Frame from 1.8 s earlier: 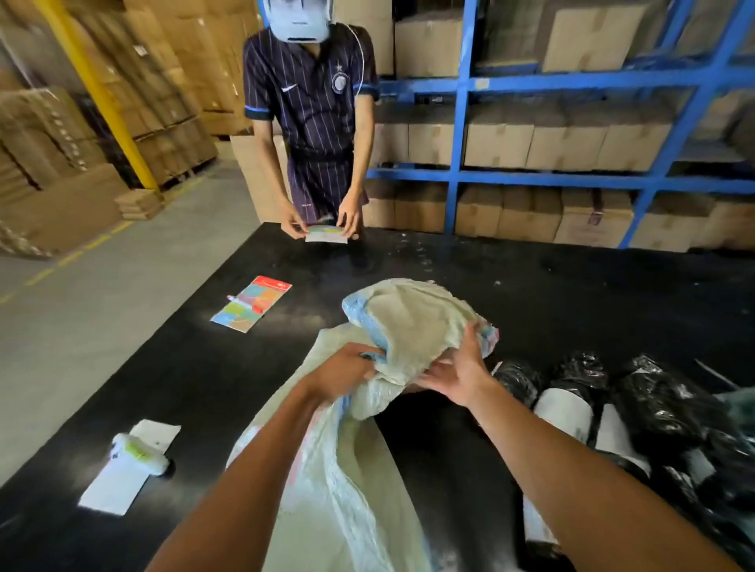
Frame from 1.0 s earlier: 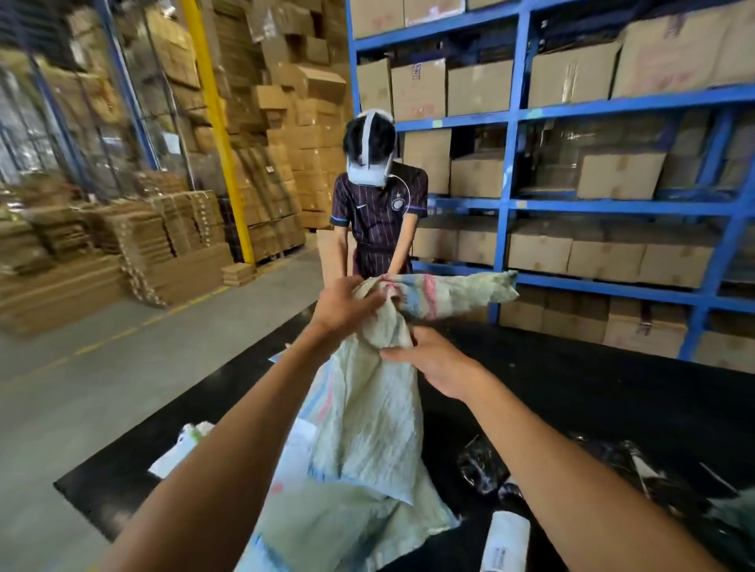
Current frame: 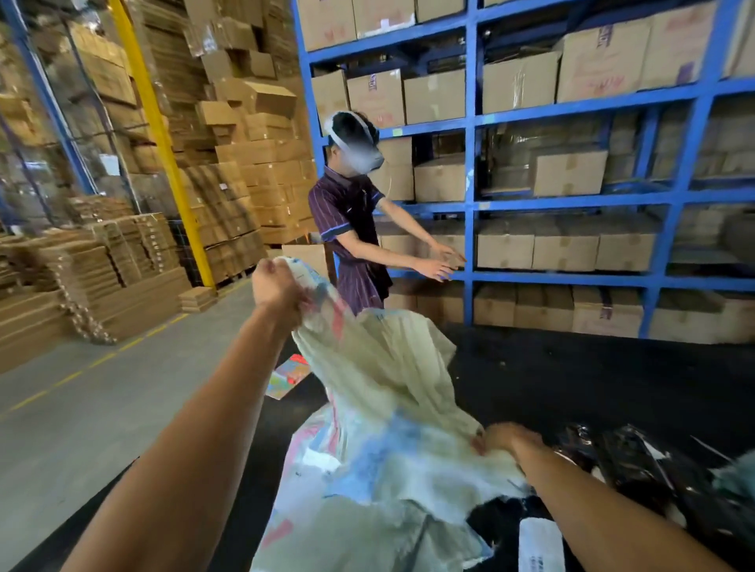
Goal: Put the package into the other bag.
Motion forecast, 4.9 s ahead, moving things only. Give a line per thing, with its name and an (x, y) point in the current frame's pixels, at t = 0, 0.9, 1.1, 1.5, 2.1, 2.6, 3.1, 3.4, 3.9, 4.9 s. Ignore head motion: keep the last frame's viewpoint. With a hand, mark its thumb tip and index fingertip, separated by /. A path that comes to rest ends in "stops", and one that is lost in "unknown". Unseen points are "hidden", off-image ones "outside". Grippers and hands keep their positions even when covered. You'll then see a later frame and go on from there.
pale green woven sack with pink and blue stripes: (383, 430) (369, 459) (382, 473) (367, 295) (375, 424) (428, 452) (432, 427) (426, 414) (424, 413) (414, 400)
left hand: (281, 265)/(292, 265) (327, 341)/(334, 340) (351, 460)/(342, 435) (356, 222)/(355, 204) (302, 310)/(302, 301) (351, 335)/(357, 327) (365, 343)/(368, 341) (321, 390)/(338, 331) (395, 361)/(373, 307) (367, 302)/(362, 265)
right hand: (468, 437)/(489, 443) (384, 425)/(383, 390) (394, 397)/(390, 402) (418, 216)/(415, 182) (419, 322)/(431, 314) (444, 377)/(456, 359) (403, 385)/(398, 342) (452, 313)/(439, 319) (390, 327)/(389, 323) (472, 318)/(474, 317)

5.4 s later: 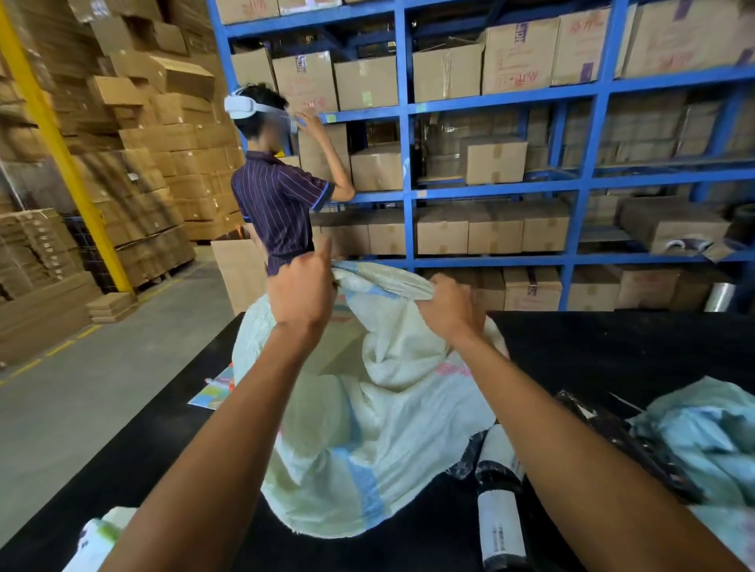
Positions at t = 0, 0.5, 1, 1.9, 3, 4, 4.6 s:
pale green woven sack with pink and blue stripes: (366, 401) (323, 414) (335, 395) (342, 390) (351, 384) (356, 404) (360, 419)
left hand: (315, 280)/(320, 253) (331, 306)/(339, 291) (337, 299)/(380, 239) (357, 314)/(372, 233) (266, 314)/(263, 301) (354, 329)/(347, 237) (331, 305)/(337, 241)
right hand: (411, 308)/(423, 294) (386, 344)/(388, 320) (388, 305)/(370, 319) (372, 303)/(365, 299) (406, 280)/(405, 281) (373, 315)/(376, 290) (409, 349)/(378, 337)

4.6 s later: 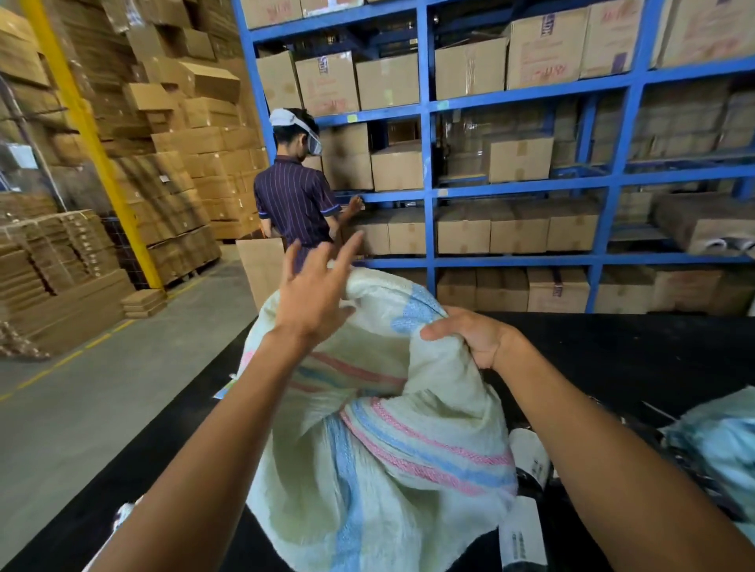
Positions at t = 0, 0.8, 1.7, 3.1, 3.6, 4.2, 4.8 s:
pale green woven sack with pink and blue stripes: (377, 419) (381, 451) (386, 456) (354, 427) (364, 438) (352, 456) (349, 394)
left hand: (349, 305)/(356, 242) (384, 353)/(401, 280) (365, 318)/(375, 300) (331, 278)/(323, 266) (289, 286)/(278, 281) (361, 363)/(372, 295) (272, 289)/(281, 276)
right hand: (427, 350)/(396, 337) (421, 340)/(396, 344) (406, 315)/(401, 335) (386, 379)/(424, 320) (358, 344)/(393, 271) (382, 352)/(376, 340) (447, 369)/(441, 345)

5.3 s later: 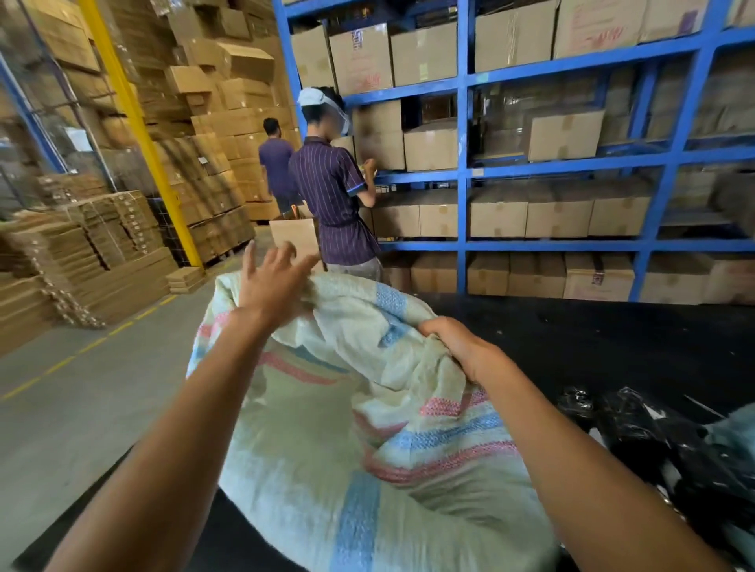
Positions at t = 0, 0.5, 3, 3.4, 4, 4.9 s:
pale green woven sack with pink and blue stripes: (366, 425) (379, 412) (363, 412) (384, 427) (394, 470) (370, 478)
left hand: (318, 311)/(317, 252) (334, 276)/(334, 254) (364, 333)/(365, 344) (333, 343)/(325, 333) (402, 531)/(389, 522) (384, 501)/(394, 459)
right hand: (413, 335)/(405, 342) (399, 359)/(402, 275) (372, 394)/(373, 402) (446, 427)/(469, 406) (395, 375)/(406, 346) (388, 392)/(409, 369)

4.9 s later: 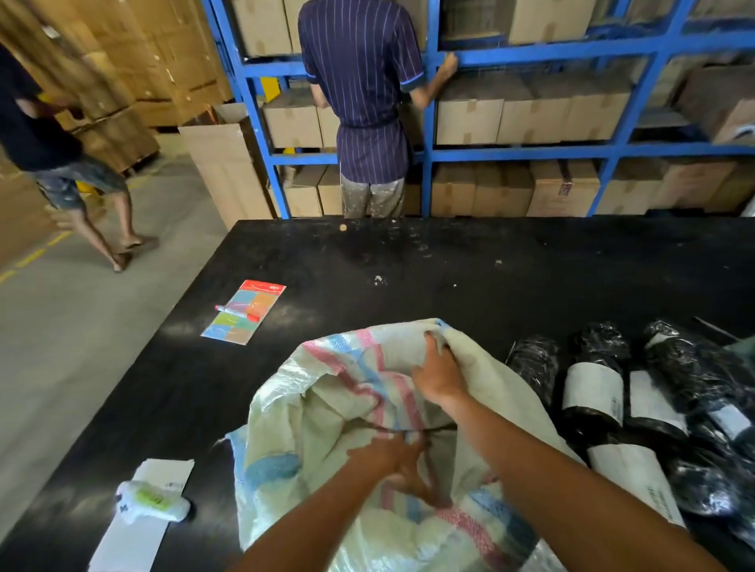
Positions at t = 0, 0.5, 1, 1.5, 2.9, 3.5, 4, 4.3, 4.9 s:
pale green woven sack with pink and blue stripes: (389, 454) (380, 458) (350, 440) (350, 440) (413, 456) (526, 464) (526, 464) (526, 464) (404, 454)
long black wrapped package with white label: (634, 484) (634, 484) (634, 484) (658, 474) (420, 464) stops
black wrapped package with white label: (678, 360) (678, 360) (678, 360) (682, 368) (468, 461) hidden hidden hidden hidden
small black wrapped package: (702, 486) (702, 486) (702, 486) (702, 486) (702, 486) (702, 486) (742, 495) (553, 360) (379, 437)
thick black wrapped package with white label: (725, 419) (725, 419) (725, 419) (725, 419) (725, 419) (726, 406) (729, 381) (634, 333) (450, 420)
left hand: (433, 504)/(425, 440) (429, 430)/(427, 431) (642, 411)/(647, 416) (687, 479)/(617, 413) (420, 464)/(396, 402) (700, 434)/(682, 413) (751, 501)/(714, 458) (558, 354)/(531, 327) (369, 382)/(335, 365)
right hand: (410, 365)/(429, 330) (434, 352)/(429, 336) (730, 381)/(724, 370) (667, 371)/(688, 329) (480, 430)/(476, 419) (712, 376)/(729, 351) (737, 372)/(744, 349) (663, 309)/(624, 295) (447, 378)/(450, 388)

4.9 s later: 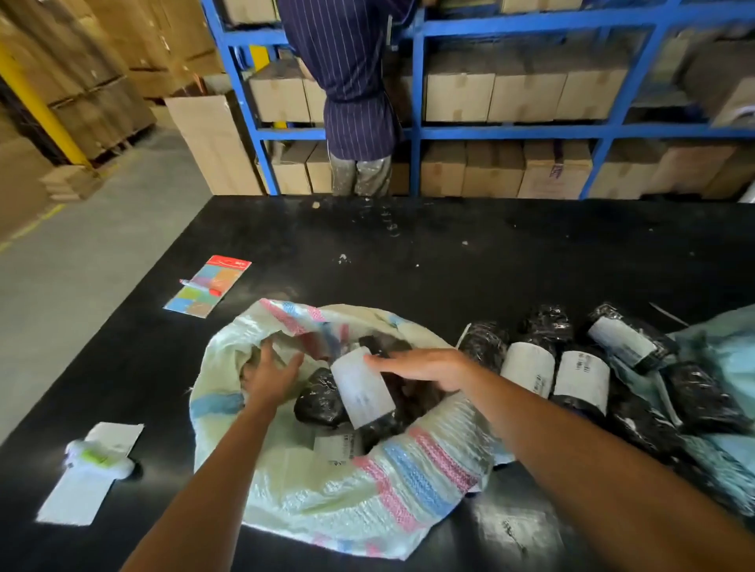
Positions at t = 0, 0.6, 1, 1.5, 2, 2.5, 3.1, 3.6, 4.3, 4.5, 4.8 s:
pale green woven sack with pink and blue stripes: (336, 425) (348, 400) (364, 425) (354, 420) (354, 420) (354, 420) (354, 420) (351, 390) (396, 401) (395, 404) (405, 403)
thick black wrapped package with white label: (368, 393) (369, 371) (372, 384) (377, 403) stops
black wrapped roll with white label: (582, 382) (582, 382) (582, 382) (582, 382) (593, 395) (587, 333) (327, 356) (359, 367) (404, 382) stops
small crinkled black wrapped package: (666, 500) (666, 500) (666, 500) (666, 500) (657, 504) (592, 389) (375, 344) (413, 352) stops
left hand: (303, 356)/(274, 339) (363, 392)/(357, 380) (428, 430)/(439, 442) (613, 381)/(598, 366) (633, 429)/(582, 356) (611, 360)/(554, 300) (337, 384)/(311, 326) (300, 390)/(263, 359) (374, 291)/(363, 287) (422, 301)/(407, 300) (612, 337)/(622, 332)
right hand: (362, 353)/(378, 363) (435, 381)/(438, 377) (448, 330)/(440, 319) (641, 421)/(648, 412) (658, 491)/(662, 458) (619, 376)/(605, 379) (385, 361)/(390, 323) (437, 345)/(433, 313) (509, 447)/(500, 445) (527, 358)/(515, 361) (656, 357)/(655, 343)

